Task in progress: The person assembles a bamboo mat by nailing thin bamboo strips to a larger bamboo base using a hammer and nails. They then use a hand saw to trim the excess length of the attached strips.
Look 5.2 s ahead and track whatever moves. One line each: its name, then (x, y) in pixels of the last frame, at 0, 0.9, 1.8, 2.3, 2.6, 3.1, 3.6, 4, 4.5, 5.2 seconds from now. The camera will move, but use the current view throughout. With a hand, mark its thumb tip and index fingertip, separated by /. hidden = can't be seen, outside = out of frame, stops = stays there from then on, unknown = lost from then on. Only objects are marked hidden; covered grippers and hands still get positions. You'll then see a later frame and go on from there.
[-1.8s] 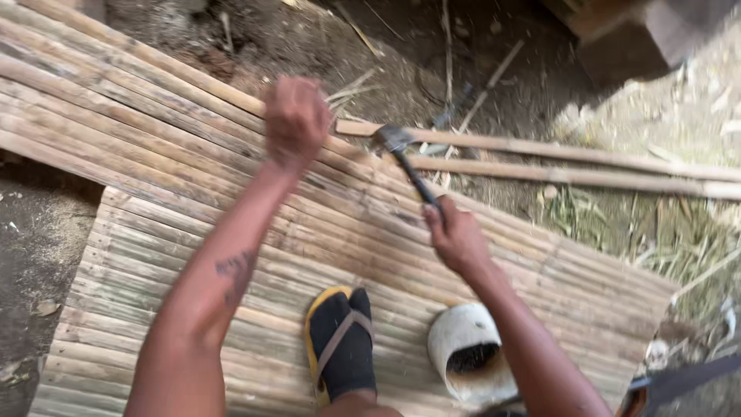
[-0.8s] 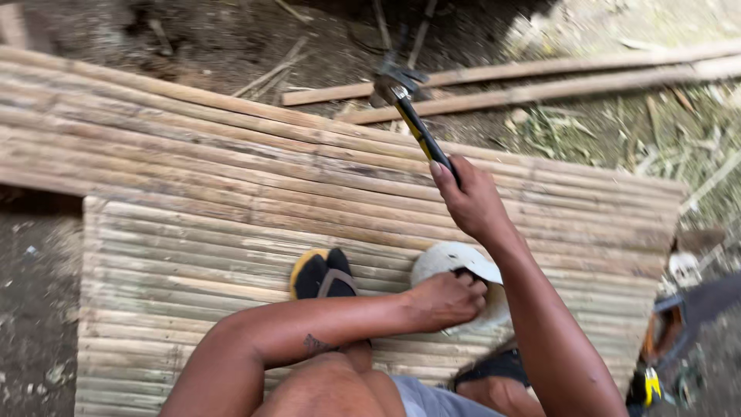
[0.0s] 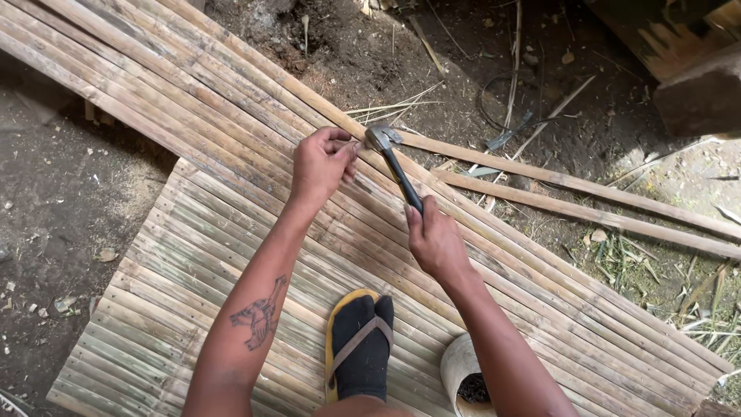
claw hammer with black and yellow handle: (396, 169) (415, 166) (408, 171) (404, 153) (400, 147) (429, 163) (395, 174) (383, 160) (378, 187) (440, 189)
small metal nail: (353, 144) (364, 119) hidden hidden hidden hidden hidden hidden hidden hidden
left hand: (354, 144)/(350, 140) (355, 129)/(362, 130) (356, 101)/(344, 110) (355, 94)/(339, 102) (357, 99)/(341, 112) (348, 92)/(329, 110) (353, 94)/(335, 100) (353, 91)/(333, 104) (351, 90)/(329, 109) (369, 118)/(352, 85)
right hand: (408, 206)/(420, 210) (418, 207)/(422, 223) (415, 208)/(419, 225) (409, 189)/(414, 204) (407, 184)/(414, 197) (416, 185)/(416, 189) (408, 195)/(418, 194) (403, 189)/(417, 190) (401, 195)/(411, 188) (462, 235)/(470, 234)

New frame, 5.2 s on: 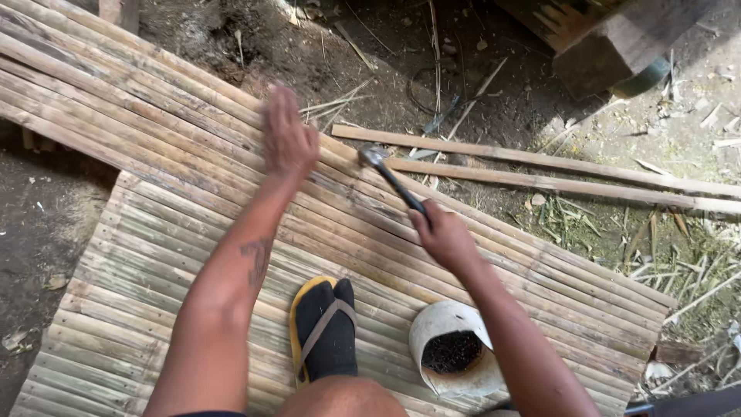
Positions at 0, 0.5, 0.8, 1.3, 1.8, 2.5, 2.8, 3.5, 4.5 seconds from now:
claw hammer with black and yellow handle: (395, 183) (488, 259) (349, 86) stops
hand saw with orange and black handle: hidden outside outside outside outside (715, 323) (414, 248) hidden outside
left hand: (308, 121)/(287, 91) (431, 256)/(432, 246) (453, 259)/(456, 251) (674, 370)/(681, 366) (662, 410)/(665, 396) (512, 298)/(507, 283) (187, 285)/(222, 262) outside outside
right hand: (413, 219)/(421, 217) (501, 261)/(510, 240) (471, 248)/(469, 242) (679, 385)/(690, 377) (636, 408)/(635, 416) (655, 406)/(645, 398) (303, 370)/(323, 347) unknown

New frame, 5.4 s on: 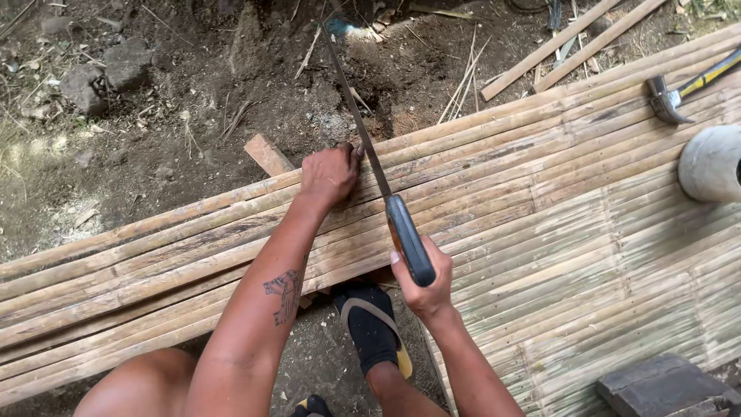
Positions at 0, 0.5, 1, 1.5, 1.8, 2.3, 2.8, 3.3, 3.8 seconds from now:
hand saw with orange and black handle: (377, 171) (384, 202) (376, 163) (363, 147) (398, 241) (383, 216) (423, 134) (397, 123) (367, 156)
long thin bamboo strip: (168, 220) (159, 228) (161, 235) (166, 241) (166, 239) (175, 231) (155, 231) (160, 221) (160, 221)
long pale bamboo strip: (174, 234) (174, 234) (174, 234) (174, 234) (174, 234) (174, 234) (174, 234) (190, 296) (179, 295)
left hand: (361, 150)/(346, 163) (360, 149)/(349, 165) (358, 155)/(349, 167) (349, 157)/(339, 181) (350, 155)/(342, 181) (344, 147)/(338, 176) (333, 175)/(336, 171) (371, 193)/(370, 186) (358, 179)/(350, 197)
right hand: (395, 257)/(399, 257) (414, 296)/(413, 288) (402, 255)/(402, 248) (390, 252)/(395, 245) (418, 330)/(421, 303) (399, 285)/(403, 263) (434, 223)/(440, 229) (414, 220)/(418, 224) (402, 249)/(405, 245)

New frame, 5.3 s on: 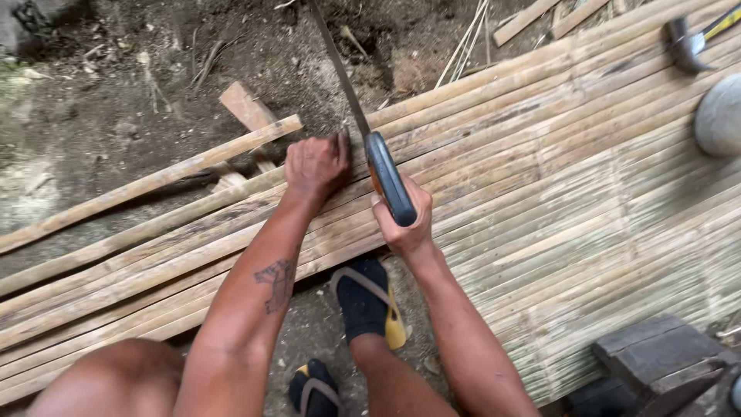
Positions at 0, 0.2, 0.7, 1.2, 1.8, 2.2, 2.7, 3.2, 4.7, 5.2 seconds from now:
hand saw with orange and black handle: (357, 110) (391, 200) (392, 190) (387, 184) (395, 167) (395, 164) (393, 157) (392, 161) (394, 165) (417, 160)
long pale bamboo strip: (168, 222) (163, 229) (158, 222) (152, 237) (140, 265) (129, 218) (148, 244) (169, 263) (136, 72) (161, 161)
left hand: (342, 137)/(331, 168) (346, 137)/(331, 171) (344, 135)/(333, 162) (241, 162)/(239, 196) (253, 169)/(246, 209) (247, 152)/(234, 191) (254, 167)/(244, 201) (257, 171)/(244, 210) (228, 88)/(188, 125) (244, 135)/(222, 171)
right hand: (386, 224)/(394, 231) (419, 296)/(420, 272) (422, 295)/(423, 289) (417, 297)/(415, 294) (435, 289)/(436, 291) (429, 288)/(431, 292) (425, 289)/(426, 290) (423, 288)/(425, 291) (428, 289)/(430, 293) (444, 295)/(446, 298)

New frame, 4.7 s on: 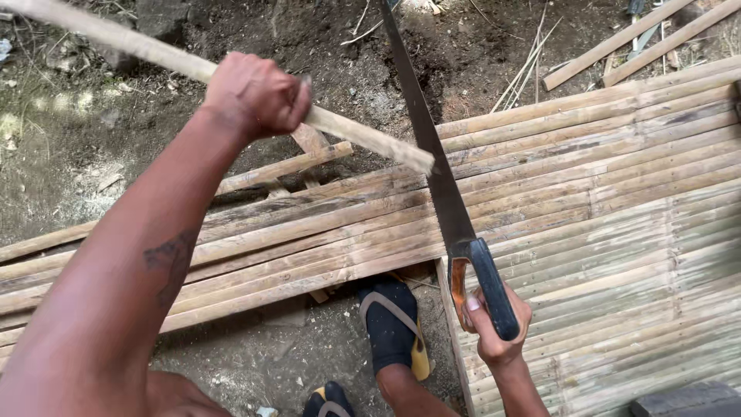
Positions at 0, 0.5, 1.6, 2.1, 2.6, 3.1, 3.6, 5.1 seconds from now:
hand saw with orange and black handle: (442, 180) (466, 176) (570, 205) (561, 206) stops
long pale bamboo strip: (220, 76) (225, 158) (376, 99) stops
left hand: (308, 92)/(268, 122) (314, 135)/(289, 167) (523, 227)/(539, 197) (593, 371)/(621, 357) (574, 369)/(588, 363) (576, 318)/(583, 315) (385, 196)/(394, 188) (454, 216)/(456, 208)
right hand: (475, 300)/(477, 304) (493, 306)/(495, 310) (544, 331)/(572, 314) (581, 385)/(589, 379) (547, 360)/(559, 356) outside (453, 324)/(452, 311) (482, 303)/(479, 291)

